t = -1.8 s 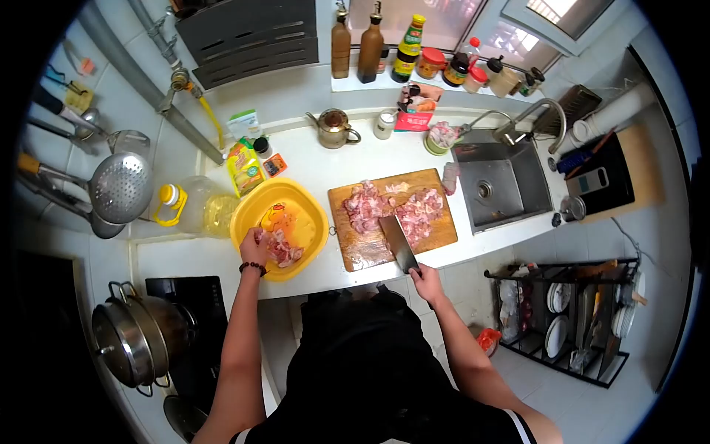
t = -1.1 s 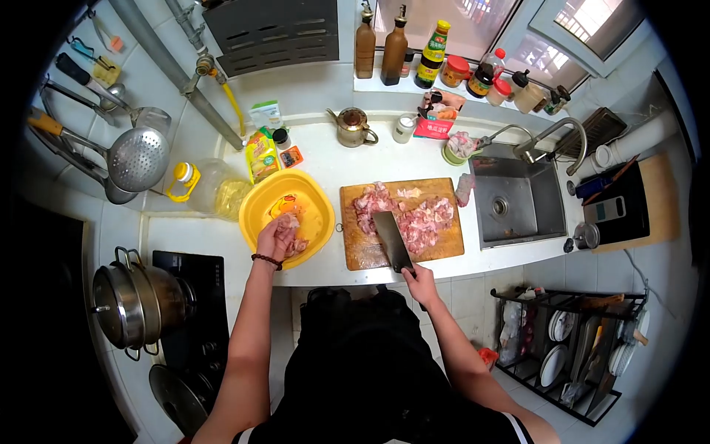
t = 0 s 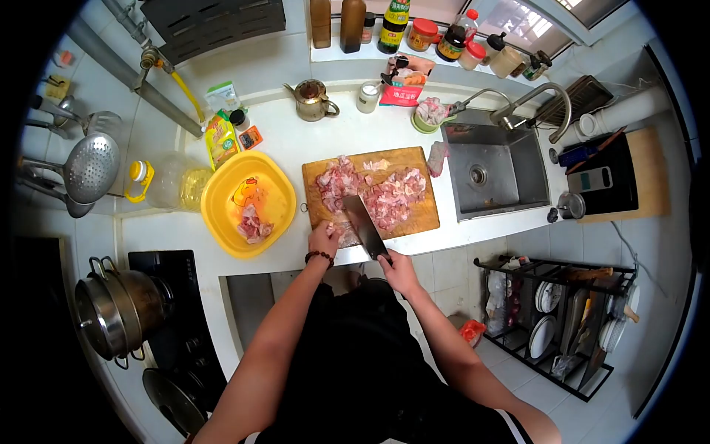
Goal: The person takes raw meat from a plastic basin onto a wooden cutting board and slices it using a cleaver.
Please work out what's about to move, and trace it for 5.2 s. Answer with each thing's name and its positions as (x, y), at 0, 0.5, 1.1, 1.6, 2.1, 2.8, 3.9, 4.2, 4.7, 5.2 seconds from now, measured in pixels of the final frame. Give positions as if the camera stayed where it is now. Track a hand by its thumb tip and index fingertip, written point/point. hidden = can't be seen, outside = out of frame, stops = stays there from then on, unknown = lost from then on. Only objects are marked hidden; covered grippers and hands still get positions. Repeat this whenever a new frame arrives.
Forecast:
steel cleaver: (364, 226) (335, 223) (328, 220) (325, 218) (329, 224) (323, 221) (322, 214) (337, 229) stops
right hand: (379, 258)/(380, 255) (357, 249)/(360, 250) (352, 250)/(350, 243) (351, 254)/(349, 241) (357, 257)/(355, 247) (347, 251)/(345, 236) (349, 247)/(348, 234) (365, 261)/(360, 245) stops

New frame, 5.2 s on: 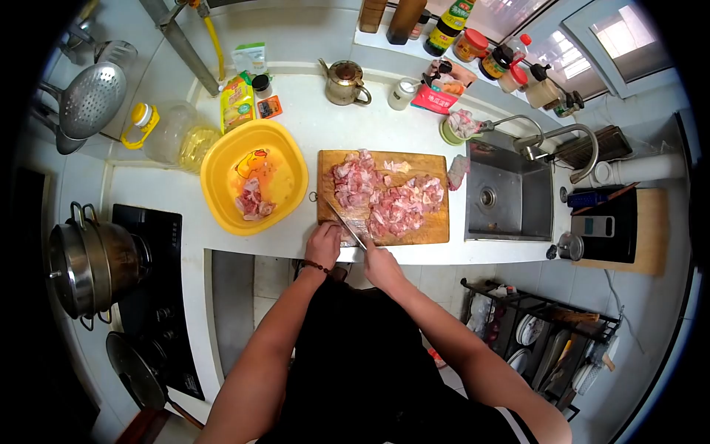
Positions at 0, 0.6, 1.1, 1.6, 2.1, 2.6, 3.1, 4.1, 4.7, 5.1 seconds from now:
steel cleaver: (345, 223) (338, 213) (340, 213) (347, 217) (368, 219) (350, 211) (346, 214) (340, 212) stops
right hand: (369, 259)/(368, 245) (360, 250)/(358, 231) (363, 251)/(362, 233) (364, 253)/(364, 243) (382, 257)/(384, 251) (366, 250)/(366, 245) (361, 256)/(362, 245) (359, 252)/(360, 234) stops

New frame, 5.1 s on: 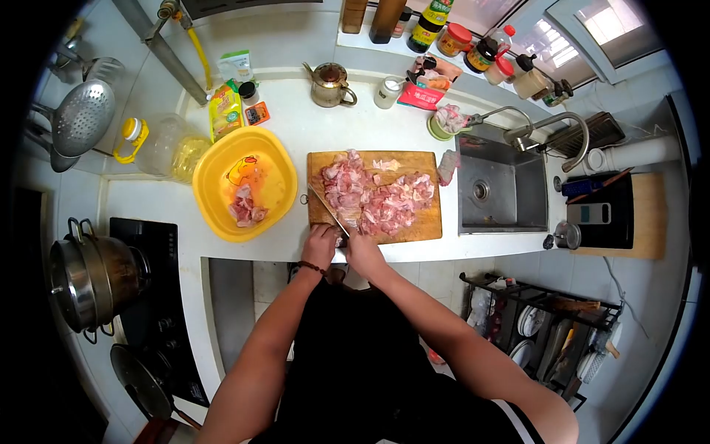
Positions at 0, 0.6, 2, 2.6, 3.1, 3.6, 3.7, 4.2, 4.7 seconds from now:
steel cleaver: (330, 212) (337, 218) (336, 216) (336, 217) (336, 216) (349, 222) (350, 223) (356, 228) (368, 235)
piece of raw meat: (338, 235) (341, 238) (337, 235) (338, 236) (333, 236) (335, 236) (335, 236) (335, 224) (336, 216)
left hand: (333, 237)/(337, 230) (333, 235)/(335, 230) (335, 236)/(330, 223) (334, 235)/(331, 237) (327, 236)/(320, 245) (329, 236)/(321, 244) (328, 235)/(319, 243) (327, 233)/(318, 240) (324, 226)/(316, 230)
right hand: (353, 248)/(351, 229) (361, 257)/(358, 237) (357, 253)/(358, 243) (356, 253)/(355, 241) (357, 253)/(358, 243) (371, 259)/(372, 248) (373, 260)/(373, 250) (376, 263)/(377, 256) (387, 268)/(389, 265)

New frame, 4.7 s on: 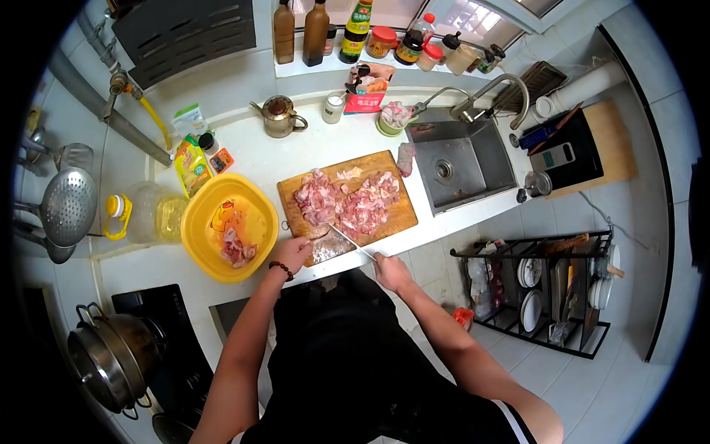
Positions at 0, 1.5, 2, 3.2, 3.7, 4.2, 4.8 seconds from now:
steel cleaver: (352, 241) (360, 249) (325, 234) (314, 219) (344, 236) (353, 220) (315, 234)
piece of raw meat: (318, 233) (325, 235) (315, 248) (307, 255) (316, 244) (320, 241) (319, 249)
left hand: (311, 244)/(305, 250) (319, 243)/(308, 247) (310, 254)/(305, 257) (298, 270)/(294, 274) (311, 256)/(307, 254) (312, 249)/(313, 238) (316, 253)/(316, 247)
right hand: (378, 264)/(378, 261) (383, 272)/(382, 269) (352, 262)/(351, 256) (337, 245)/(335, 236) (375, 260)/(374, 256) (370, 253)/(372, 251) (339, 259)/(339, 254)

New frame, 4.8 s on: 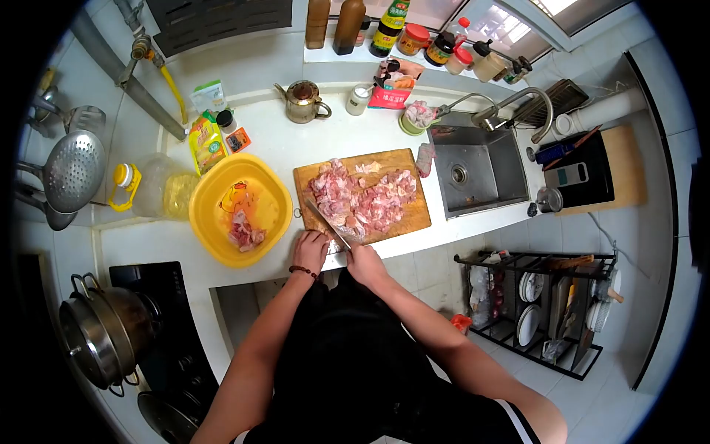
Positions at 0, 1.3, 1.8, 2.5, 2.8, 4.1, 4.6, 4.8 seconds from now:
right hand: (351, 253)/(351, 248) (353, 258)/(354, 250) (348, 249)/(346, 238) (346, 248)/(342, 231) (343, 246)/(342, 237) (344, 254)/(344, 249) (350, 247)/(353, 245) (345, 250)/(346, 247)

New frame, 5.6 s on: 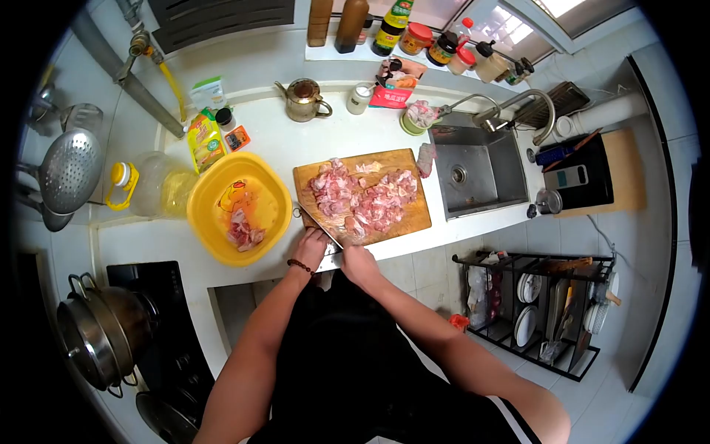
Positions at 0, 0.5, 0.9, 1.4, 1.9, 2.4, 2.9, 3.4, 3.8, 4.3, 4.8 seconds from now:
steel cleaver: (321, 226) (316, 221) (317, 221) (328, 227) (343, 226) (337, 225) (333, 222) (327, 226) (325, 229) (323, 224) (330, 231)
right hand: (349, 256)/(346, 241) (346, 250)/(344, 237) (347, 249)/(345, 239) (361, 255)/(357, 246) (371, 255)/(369, 248) (360, 254)/(360, 251) (354, 254)/(352, 246) (351, 254)/(349, 248) (349, 260)/(347, 253) (345, 255)/(343, 246) (352, 259)/(349, 251)

